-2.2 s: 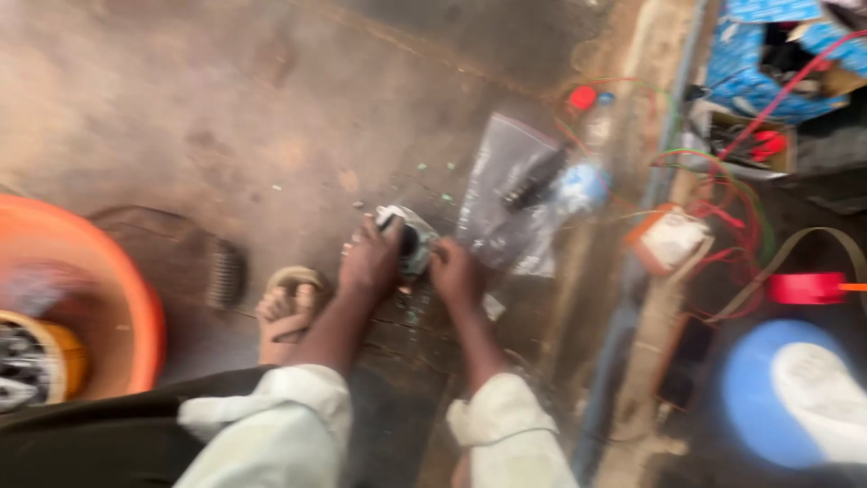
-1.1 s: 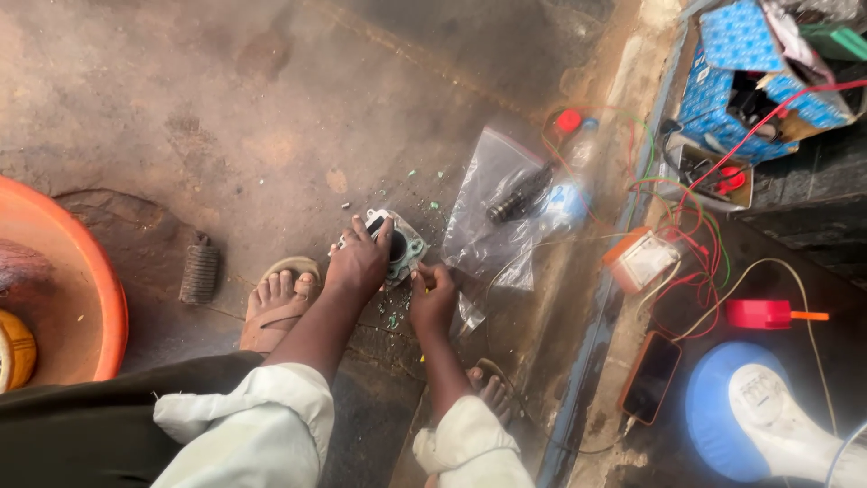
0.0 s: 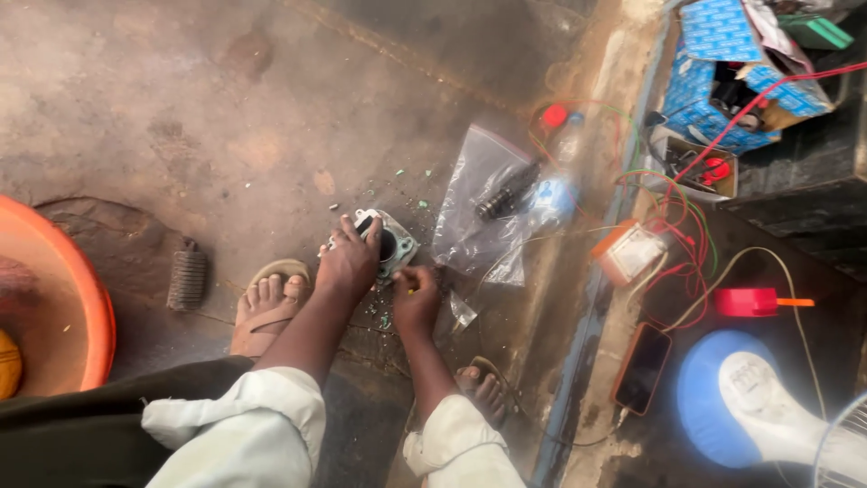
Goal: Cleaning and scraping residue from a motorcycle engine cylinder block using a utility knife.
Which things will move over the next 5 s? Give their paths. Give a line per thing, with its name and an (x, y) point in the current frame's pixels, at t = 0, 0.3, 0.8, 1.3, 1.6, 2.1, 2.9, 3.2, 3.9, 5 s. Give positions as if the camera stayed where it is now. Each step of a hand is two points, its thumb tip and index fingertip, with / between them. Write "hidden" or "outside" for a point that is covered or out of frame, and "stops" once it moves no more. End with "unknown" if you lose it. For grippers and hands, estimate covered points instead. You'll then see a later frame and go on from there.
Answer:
yellow utility knife: (412, 287) (426, 308) (432, 305) (436, 298) (432, 304) (436, 294) (437, 284) (434, 293) (449, 295) (443, 311)
left hand: (367, 255)/(373, 214) (367, 264)/(372, 215) (374, 280)/(374, 216) (376, 278)/(374, 217) (375, 277)/(376, 217) (375, 283)/(374, 220) (378, 285)/(373, 222) (398, 292)/(373, 217) (373, 260)/(393, 213) (381, 292)/(379, 217)
right hand: (396, 273)/(402, 272) (397, 273)/(402, 268) (405, 257)/(409, 255) (403, 251)/(408, 247) (405, 259)/(409, 252) (403, 251)/(406, 245) (423, 263)/(426, 255) (420, 254)/(424, 246) (418, 257)/(420, 242) (410, 265)/(413, 265)

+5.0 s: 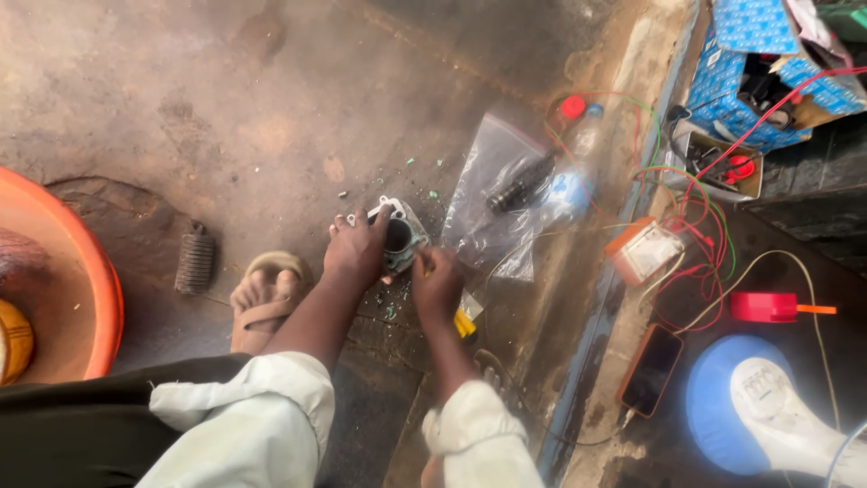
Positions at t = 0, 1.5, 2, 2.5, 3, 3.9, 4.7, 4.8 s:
yellow utility knife: (450, 302) (450, 303) (448, 300) (437, 302) hidden hidden (429, 313) hidden

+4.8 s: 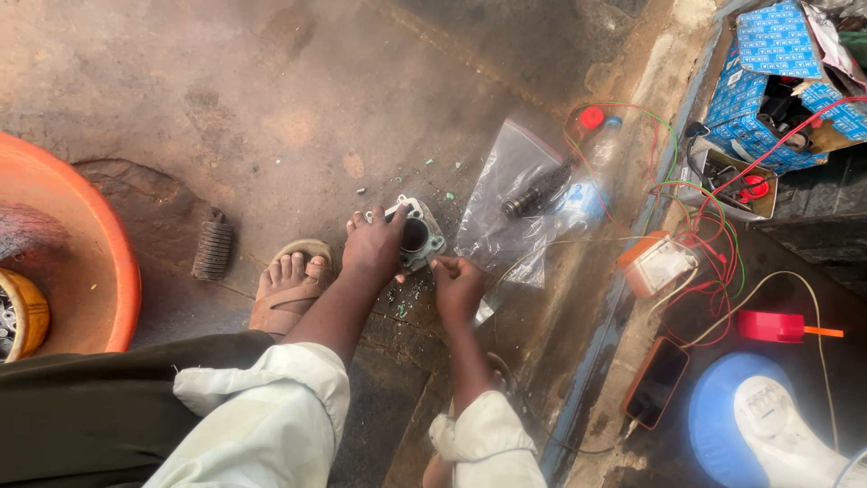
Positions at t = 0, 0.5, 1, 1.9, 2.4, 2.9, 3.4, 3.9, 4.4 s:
yellow utility knife: hidden hidden hidden hidden (424, 315) (446, 309) (468, 303) (457, 282) (461, 304)

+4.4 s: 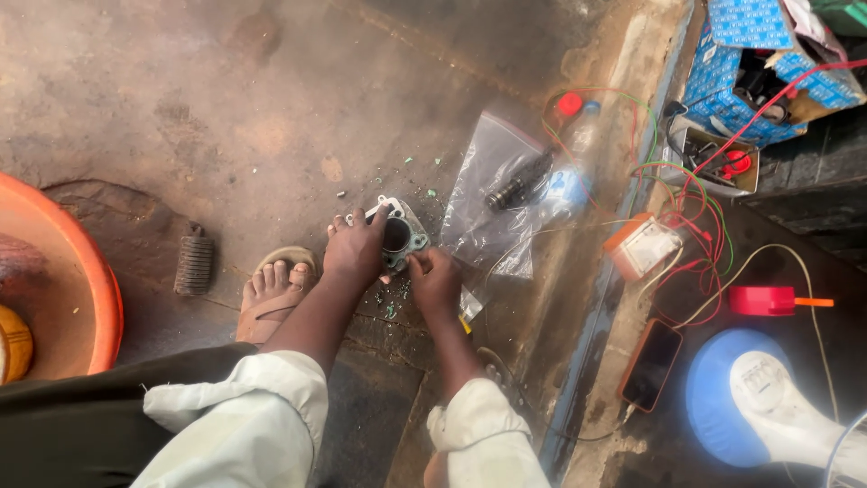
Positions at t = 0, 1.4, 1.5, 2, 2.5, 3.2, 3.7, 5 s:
yellow utility knife: (450, 300) (396, 322) (394, 323) hidden hidden hidden hidden (444, 303)
left hand: (385, 281)/(386, 204) (376, 266)/(386, 203) (373, 252)/(391, 206) (385, 279)/(385, 202) stops
right hand: (409, 257)/(416, 259) (397, 258)/(401, 267) (398, 257)/(397, 264) (428, 249)/(433, 239) (414, 252)/(416, 253) (418, 255)/(422, 249) (423, 253)/(428, 245) (413, 257)/(417, 251)

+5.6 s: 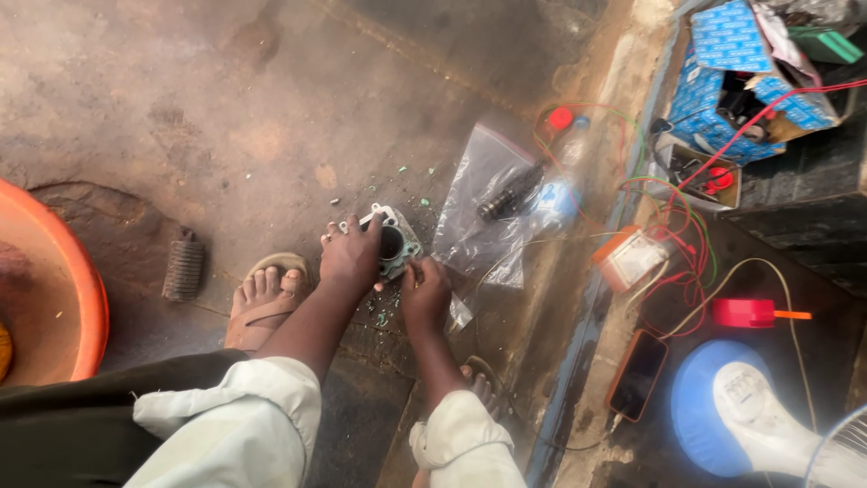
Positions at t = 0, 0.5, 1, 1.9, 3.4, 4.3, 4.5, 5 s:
right hand: (410, 263)/(415, 262) (414, 258)/(419, 256) (422, 246)/(427, 246) (416, 253)/(419, 252) (416, 256)/(420, 253) stops

